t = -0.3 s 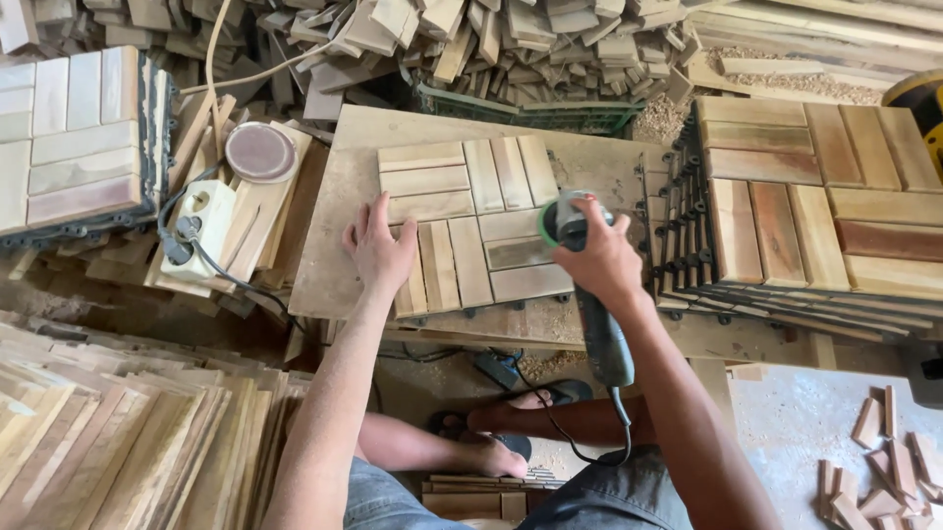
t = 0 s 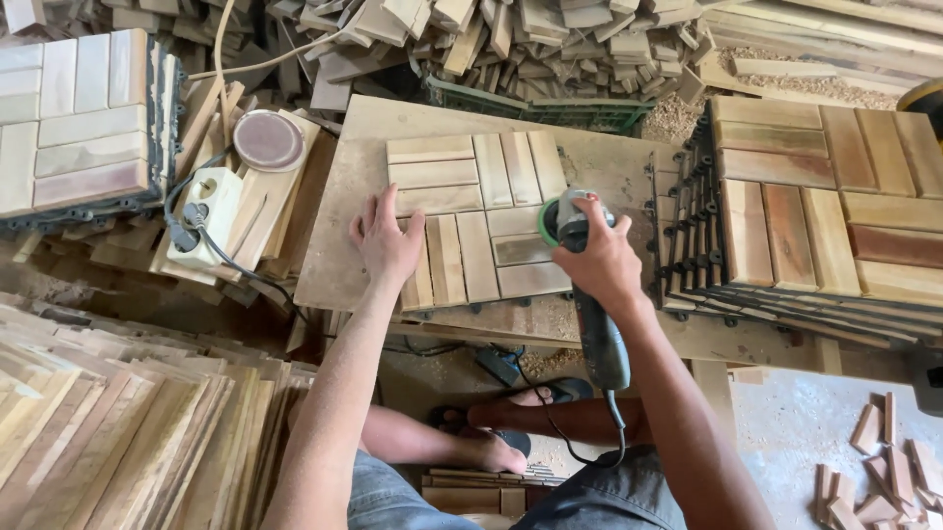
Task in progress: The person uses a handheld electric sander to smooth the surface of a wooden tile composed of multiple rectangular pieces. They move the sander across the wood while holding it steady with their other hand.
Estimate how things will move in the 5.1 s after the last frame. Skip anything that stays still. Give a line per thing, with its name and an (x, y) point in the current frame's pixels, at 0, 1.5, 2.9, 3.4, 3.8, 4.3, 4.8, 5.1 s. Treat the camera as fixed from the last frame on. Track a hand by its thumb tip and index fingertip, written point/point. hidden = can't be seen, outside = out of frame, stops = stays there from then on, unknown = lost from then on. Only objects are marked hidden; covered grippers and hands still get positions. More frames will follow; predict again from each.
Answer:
handheld electric sander with green disc: (591, 290) (550, 313) (561, 318) (615, 311) (595, 317) (582, 326) (598, 320) (591, 317)
right hand: (561, 255)/(576, 205) (507, 280)/(515, 225) (520, 287)/(528, 232) (583, 275)/(602, 223) (560, 280)/(576, 228) (543, 294)/(555, 239) (563, 283)/(578, 231) (553, 283)/(569, 229)

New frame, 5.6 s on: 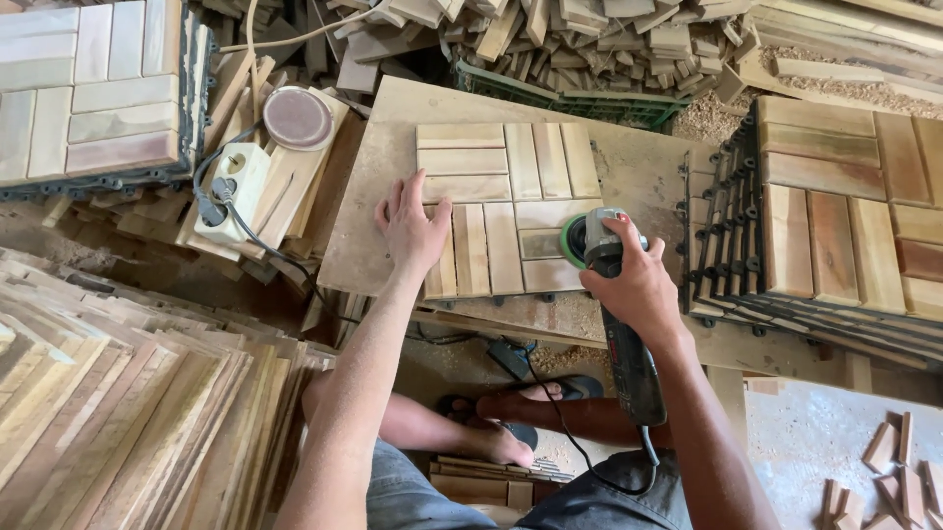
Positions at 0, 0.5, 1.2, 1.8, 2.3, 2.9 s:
handheld electric sander with green disc: (620, 317) (623, 314) (620, 311) (614, 308) (630, 306) (584, 308)
right hand: (585, 279)/(605, 225) (589, 277)/(609, 222) (584, 272)/(604, 217) (579, 269)/(598, 216) (596, 268)/(618, 217) (551, 271)/(568, 213)

